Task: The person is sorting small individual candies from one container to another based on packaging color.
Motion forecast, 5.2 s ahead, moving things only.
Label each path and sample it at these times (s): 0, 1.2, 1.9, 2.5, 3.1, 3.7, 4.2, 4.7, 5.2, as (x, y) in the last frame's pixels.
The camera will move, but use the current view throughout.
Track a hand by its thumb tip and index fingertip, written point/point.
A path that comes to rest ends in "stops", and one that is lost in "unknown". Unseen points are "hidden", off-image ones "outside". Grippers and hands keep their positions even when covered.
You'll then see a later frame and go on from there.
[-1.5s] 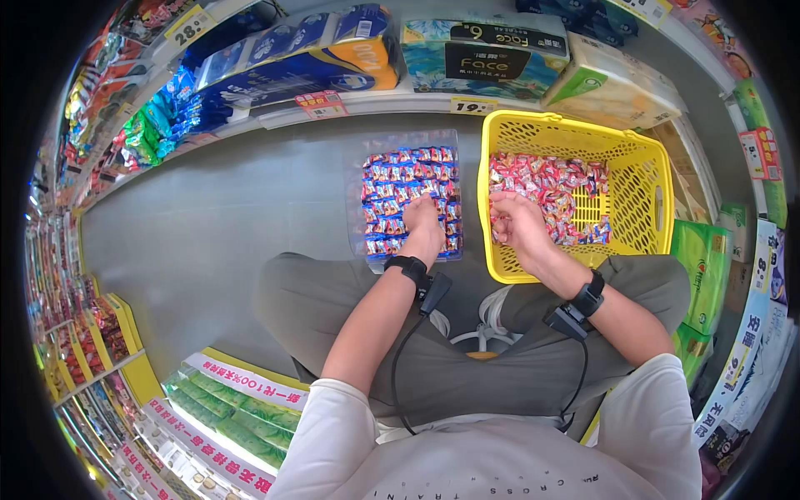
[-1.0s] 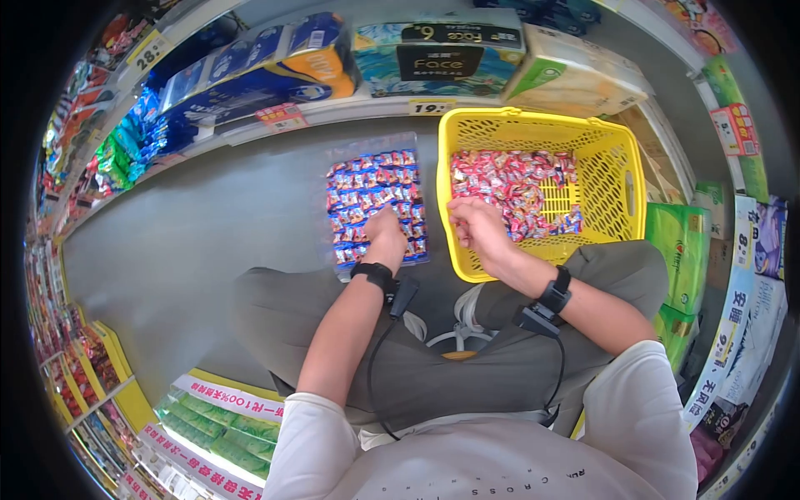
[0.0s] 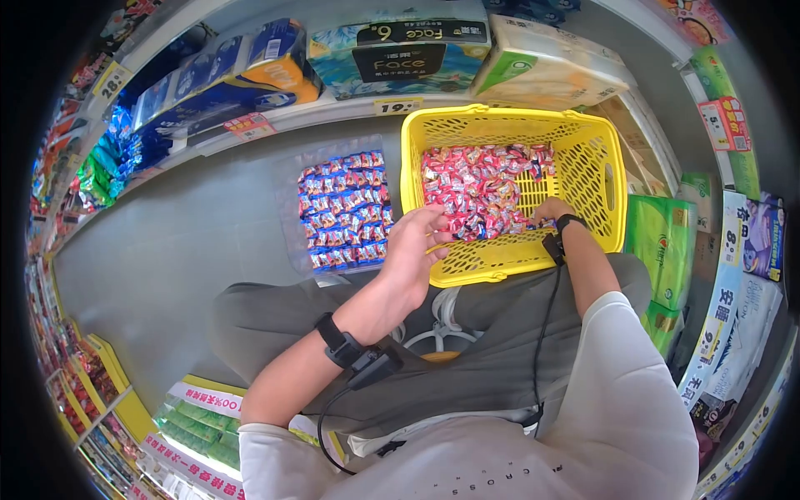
blue-wrapped candy: hidden hidden (407, 211) (399, 190) (407, 200) (400, 205) (392, 221) (399, 201) (350, 196)
left hand: (436, 206)/(441, 210) (423, 194)/(430, 195) (389, 198)/(389, 187) (384, 186)/(382, 176) (391, 195)/(394, 190) (390, 200)/(390, 192) (385, 194)/(376, 189) (400, 211)/(399, 204) (349, 198)/(349, 193)
right hand: (536, 221)/(543, 213) (476, 200)/(483, 195) (425, 194)/(421, 185) (424, 190)/(415, 203) (423, 189)/(427, 200) (413, 198)/(416, 213) (392, 213)/(398, 221) (412, 199)/(416, 208) (422, 199)/(423, 204)

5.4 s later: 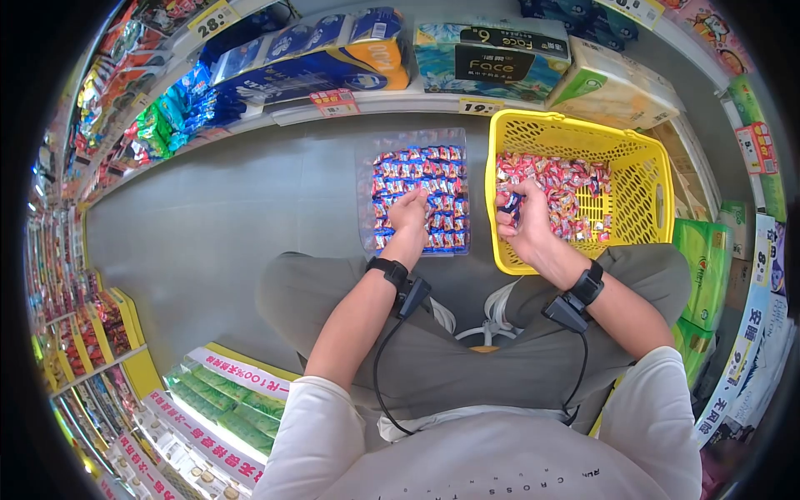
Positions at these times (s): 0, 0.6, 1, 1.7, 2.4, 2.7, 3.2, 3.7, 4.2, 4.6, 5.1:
blue-wrapped candy: (511, 203) (505, 193) (495, 202) (492, 186) (489, 184) (481, 187) (495, 188) (479, 171) hidden hidden hidden
blue-wrapped candy: hidden hidden hidden hidden hidden hidden hidden hidden (515, 219) (508, 217) (493, 192)
left hand: (426, 189)/(424, 188) (440, 186)/(437, 186) (438, 188)/(435, 187) (484, 170)/(482, 191) (479, 175)/(480, 176) (476, 170)/(479, 172) (483, 180)/(481, 184) (474, 182)/(474, 181) (448, 175)/(449, 180) (449, 174)/(449, 182) (478, 170)/(478, 176)
right hand: (515, 183)/(512, 188) (502, 181)/(503, 187) (498, 182)/(497, 191) (507, 181)/(504, 184) (502, 183)/(496, 187) (494, 181)/(492, 192) (505, 178)/(501, 184) (514, 174)/(511, 179) (508, 190)/(506, 196) (510, 189)/(503, 194) (499, 187)/(504, 182)

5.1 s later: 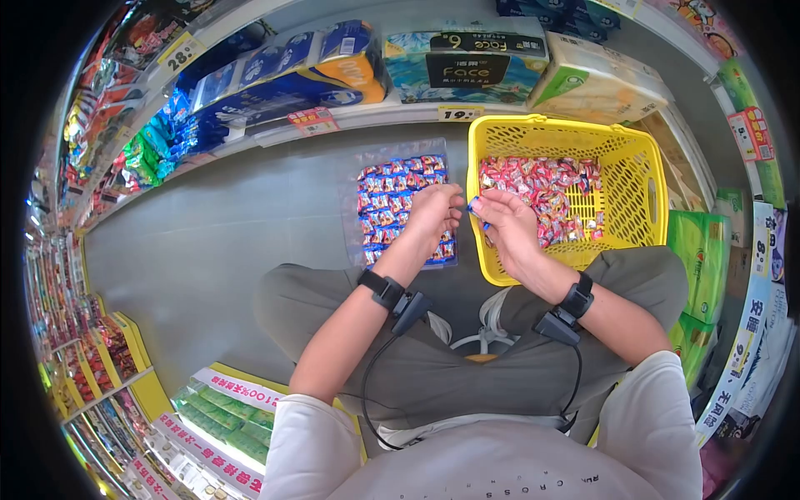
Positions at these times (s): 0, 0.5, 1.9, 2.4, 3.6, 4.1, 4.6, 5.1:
left hand: (458, 183)/(458, 189) (453, 193)/(458, 192) (465, 195)/(465, 191) (466, 203)/(471, 205) (411, 177)/(413, 179) (412, 170)/(411, 172) (442, 165)/(437, 173) (483, 184)/(485, 182)
right hand: (480, 200)/(485, 193) (481, 190)/(482, 188) (471, 200)/(469, 191) (486, 189)/(486, 181) (484, 200)/(481, 195) (483, 204)/(479, 202) (487, 203)/(484, 202) (530, 182)/(527, 179)

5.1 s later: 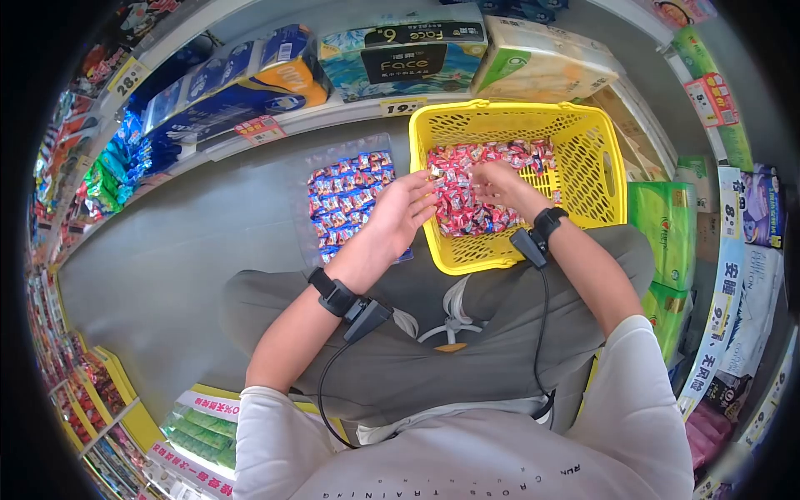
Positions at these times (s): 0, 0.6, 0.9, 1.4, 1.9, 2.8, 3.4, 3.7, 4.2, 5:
blue-wrapped candy: hidden hidden hidden hidden hidden (419, 183) (390, 193) (391, 188) (396, 173) hidden
left hand: (424, 174)/(428, 172) (423, 173)/(426, 170) (419, 172)/(423, 170) (421, 174)/(424, 170) (419, 176)/(423, 171) (426, 180)/(429, 172) (383, 168)/(395, 172) (377, 169)/(394, 172) (400, 186)/(404, 187) (313, 186)/(319, 185)
right hand: (477, 167)/(474, 165) (471, 220)/(488, 217) (479, 212)/(485, 214) (463, 221)/(472, 224) (469, 219)/(476, 224) (423, 169)/(422, 188) (396, 182)/(398, 195) (396, 188)/(401, 198) (409, 178)/(408, 190) (403, 193)/(401, 195)

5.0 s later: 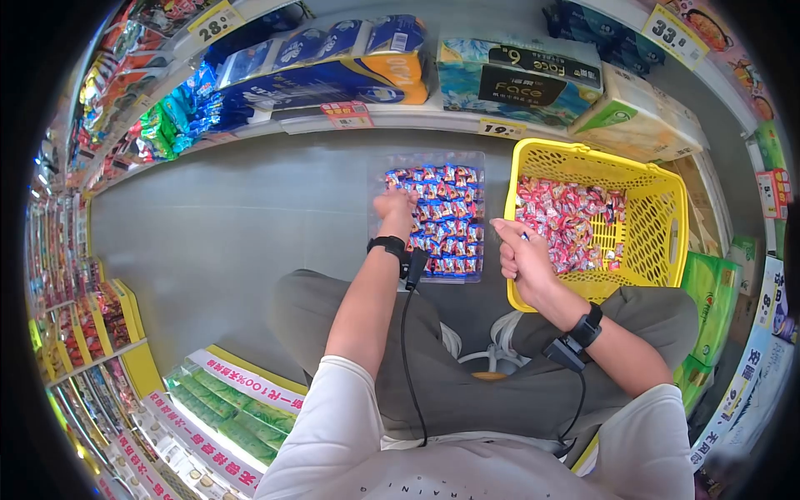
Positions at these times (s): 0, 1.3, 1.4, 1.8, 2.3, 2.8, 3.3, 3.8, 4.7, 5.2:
blue-wrapped candy: hidden (502, 235) (502, 226) (515, 219) (502, 216) (514, 209) (444, 185) hidden hidden hidden
blue-wrapped candy: hidden (504, 256) (508, 255) hidden hidden hidden (519, 257) (521, 256) (509, 243) (519, 235)
left hand: (392, 186)/(398, 185) (422, 173)/(419, 170) (445, 172)/(449, 174) (509, 201)/(505, 205) (496, 200)/(497, 204) (502, 214)/(500, 219) (443, 189)/(445, 191) (396, 177)/(399, 182) (453, 178)/(459, 182) (513, 223)/(516, 224)
right hand: (500, 223)/(495, 224) (517, 214)/(503, 210) (517, 212)/(503, 208) (519, 214)/(515, 198) (516, 214)/(512, 214) (518, 213)/(513, 212) (517, 222)/(518, 215) (518, 228)/(517, 222) (515, 226)/(520, 206) (531, 213)/(538, 200)

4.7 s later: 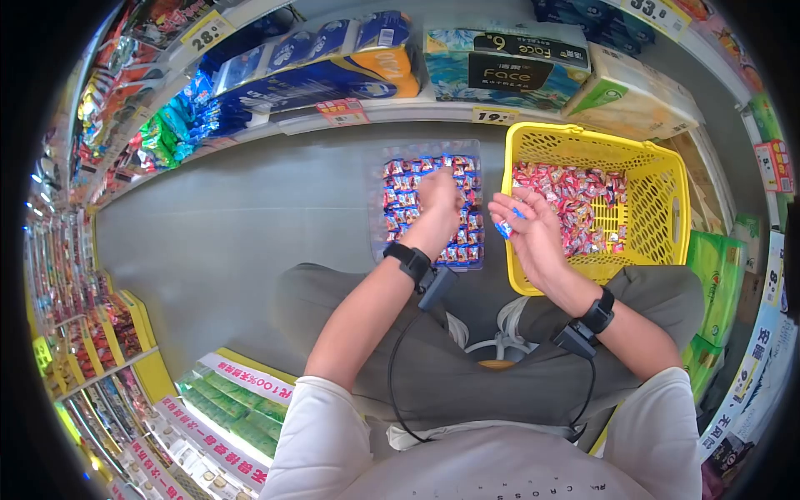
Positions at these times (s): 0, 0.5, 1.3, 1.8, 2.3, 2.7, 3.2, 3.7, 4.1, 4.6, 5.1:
blue-wrapped candy: (506, 225) (515, 217) (503, 194) (508, 192) (476, 187) hidden hidden hidden hidden hidden hidden
left hand: (448, 166)/(455, 169) (509, 205)/(512, 206) (485, 190)/(490, 200) (506, 208)/(510, 209) (477, 199)/(480, 201) (412, 171)/(416, 177) (410, 170)/(407, 177) (420, 172)/(407, 164) (424, 168)/(411, 155) (513, 212)/(505, 201) (518, 187)/(495, 169)
right hand: (511, 208)/(515, 188) (526, 194)/(532, 180) (507, 201)/(506, 190) (518, 199)/(521, 191) (515, 206)/(516, 199) (512, 214)/(514, 209) (511, 215)/(512, 210) (511, 215)/(512, 210) (512, 219)/(511, 213) (537, 207)/(537, 201) (609, 186)/(618, 182)

